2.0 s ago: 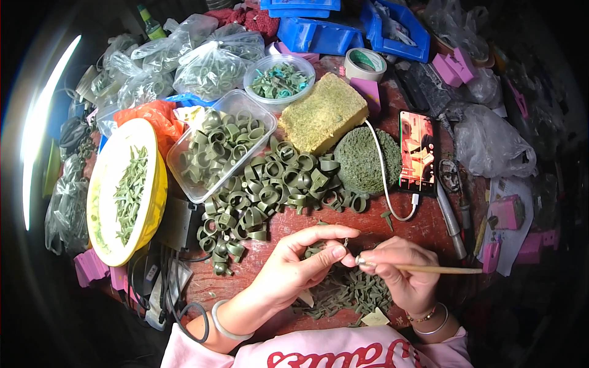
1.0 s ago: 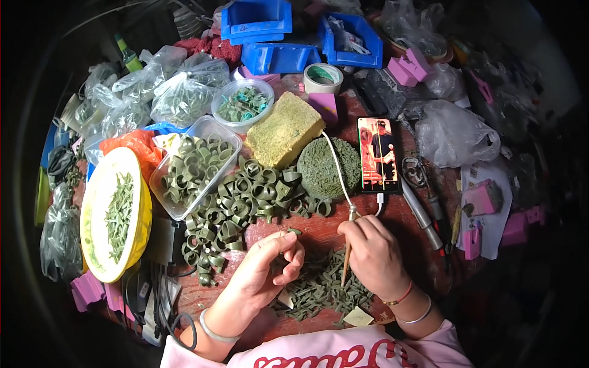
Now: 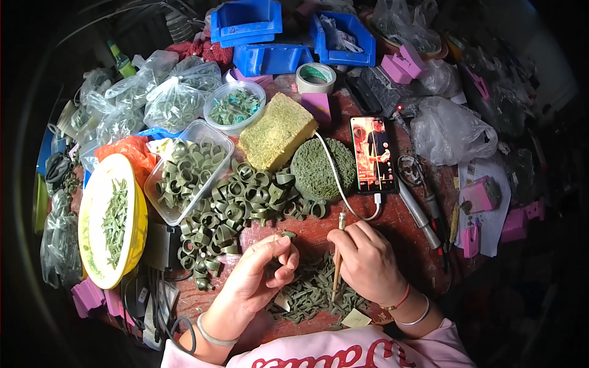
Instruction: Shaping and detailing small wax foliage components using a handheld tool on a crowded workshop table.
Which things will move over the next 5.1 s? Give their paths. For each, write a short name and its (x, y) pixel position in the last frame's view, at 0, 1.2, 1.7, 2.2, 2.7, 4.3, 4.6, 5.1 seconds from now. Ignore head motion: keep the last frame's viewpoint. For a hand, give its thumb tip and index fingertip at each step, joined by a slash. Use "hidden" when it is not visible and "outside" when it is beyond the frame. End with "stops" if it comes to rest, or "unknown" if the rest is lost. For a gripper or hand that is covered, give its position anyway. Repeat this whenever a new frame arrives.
wooden-handled craft knife: (339, 253) (374, 259) (390, 250) (376, 253) (375, 254) (366, 270) (366, 277) (373, 251)
small green wax leaf piece: hidden (304, 254) (323, 273) (307, 248) (308, 249) (306, 249) (308, 249) (304, 247)
left hand: (281, 239)/(279, 256) (302, 264)/(300, 253) (316, 282)/(323, 264) (302, 251)/(311, 239) (307, 255)/(311, 242) (302, 253)/(311, 238) (301, 253)/(312, 238) (292, 253)/(308, 232)
right hand: (344, 246)/(338, 238) (386, 250)/(339, 236) (351, 258)/(346, 250) (345, 251)/(339, 243) (339, 255)/(337, 244) (327, 272)/(326, 250) (325, 274)/(323, 253) (345, 254)/(335, 241)

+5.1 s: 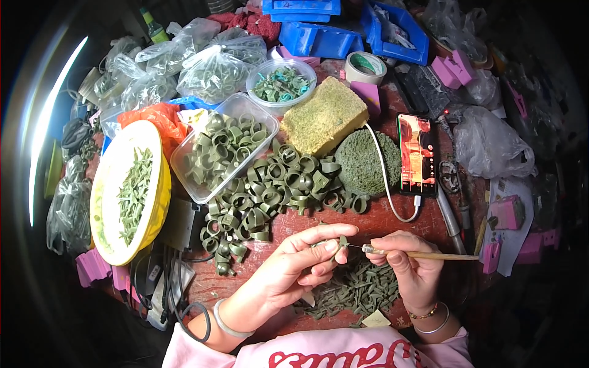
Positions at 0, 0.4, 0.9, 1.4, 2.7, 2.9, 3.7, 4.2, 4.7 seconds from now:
wooden-handled craft knife: (414, 255) (413, 256) (412, 260) (411, 257) (362, 269) (381, 264) (407, 354) (413, 300) (413, 256)
small green wax leaf piece: hidden hidden hidden hidden hidden (348, 254) (345, 246) (335, 244) (343, 242)
left hand: (330, 247)/(348, 227) (329, 245)/(346, 227) (330, 243)/(344, 230) (330, 242)/(343, 231) (321, 230)/(330, 237) (325, 233)/(328, 239) (346, 260)/(339, 239) (339, 255)/(342, 234) (340, 250)/(346, 233)
right hand: (386, 254)/(377, 240) (390, 257)/(376, 245) (380, 258)/(374, 243) (379, 257)/(373, 239) (356, 265)/(354, 251) (365, 255)/(365, 245) outside outside (381, 255)/(377, 240)

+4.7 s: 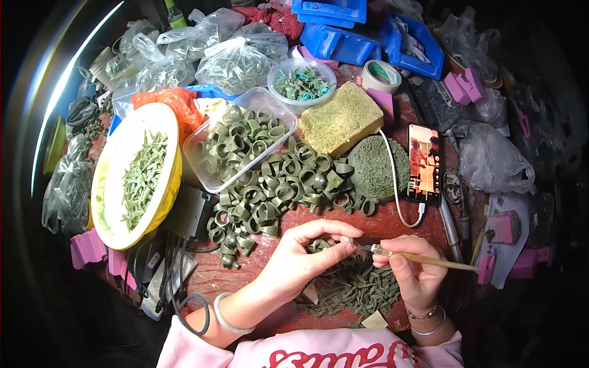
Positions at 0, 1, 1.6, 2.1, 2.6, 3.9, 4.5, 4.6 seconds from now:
right hand: (387, 256)/(385, 241) (373, 261)/(375, 248) (396, 248)/(389, 239) (394, 254)/(383, 247) (386, 253)/(382, 242) (384, 252)/(382, 239) (380, 258)/(380, 243) (379, 258)/(379, 243)

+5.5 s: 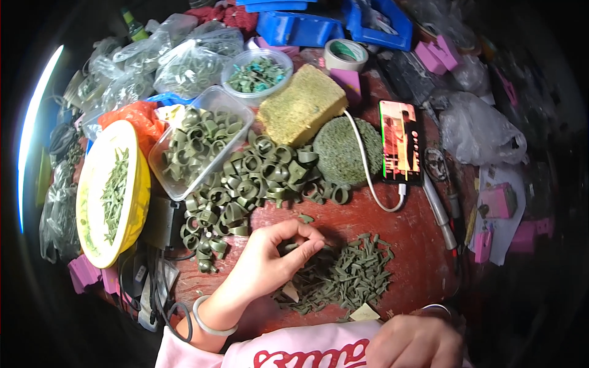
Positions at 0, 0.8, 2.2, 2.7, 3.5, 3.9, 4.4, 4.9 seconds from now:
wooden-handled craft knife: hidden (409, 261) (408, 250) (400, 255) (405, 238) (399, 236) (397, 242) (393, 249)
small green wax leaf piece: hidden (333, 258) (327, 233) (327, 236) (324, 237) stops
left hand: (318, 242)/(319, 238) (320, 262)/(321, 255) (324, 242)/(330, 221) (325, 244)/(332, 223) (317, 241)/(333, 220) (313, 243)/(333, 222) (313, 242)/(331, 220) (310, 239)/(331, 218)
right hand: outside (372, 266)/(369, 265) (364, 247)/(364, 228) (354, 254)/(350, 242) (370, 239)/(361, 228) (366, 240)/(358, 231) (366, 249)/(353, 241) (356, 245)/(350, 231)

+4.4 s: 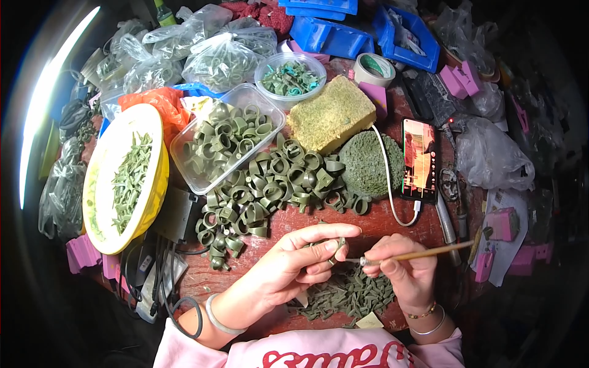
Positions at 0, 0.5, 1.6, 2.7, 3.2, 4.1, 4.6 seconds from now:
wooden-handled craft knife: (412, 255) (408, 261) (409, 261) (374, 270) (367, 283) (374, 272) (386, 270)
left hand: (333, 248)/(351, 229) (330, 246)/(350, 226) (329, 248)/(351, 229) (319, 226)/(328, 242) (327, 240)/(333, 243) (330, 243)/(334, 241) (353, 274)/(347, 261)
right hand: (383, 259)/(372, 251) (373, 255)/(370, 241) (371, 257)/(371, 241) (361, 259)/(369, 246) (358, 266)/(356, 259) (355, 265)/(358, 249) (362, 263)/(364, 247)

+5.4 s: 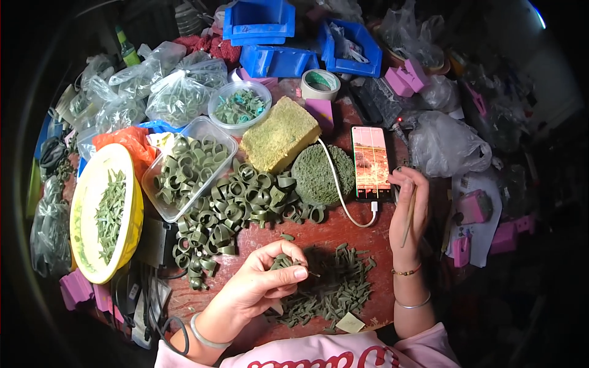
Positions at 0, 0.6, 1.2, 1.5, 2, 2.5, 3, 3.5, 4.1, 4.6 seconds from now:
wooden-handled craft knife: (410, 212) (395, 250) (380, 241) (373, 242) (382, 236) (348, 276) (354, 271) (377, 246) (374, 248) (381, 256)
small green wax leaf piece: (309, 271) (300, 258) (297, 250) (303, 258) (297, 255) (310, 275) (313, 277) (296, 255) (305, 264) (303, 252)
left hand: (301, 268)/(297, 262) (293, 258)/(306, 250) (290, 251)/(302, 239) (296, 259)/(308, 251) (290, 256)/(299, 248) (302, 272)/(307, 266) (307, 280)/(314, 265) (293, 259)/(301, 236) (301, 268)/(309, 255) (297, 257)/(303, 238)
right hand: (408, 184)/(404, 171) (378, 220)/(367, 215) (336, 247)/(333, 240) (332, 252)/(327, 245) (342, 243)/(335, 234) (316, 276)/(311, 261) (321, 276)/(315, 265) (335, 248)/(331, 241) (336, 255)/(329, 251) (346, 252)/(337, 247)

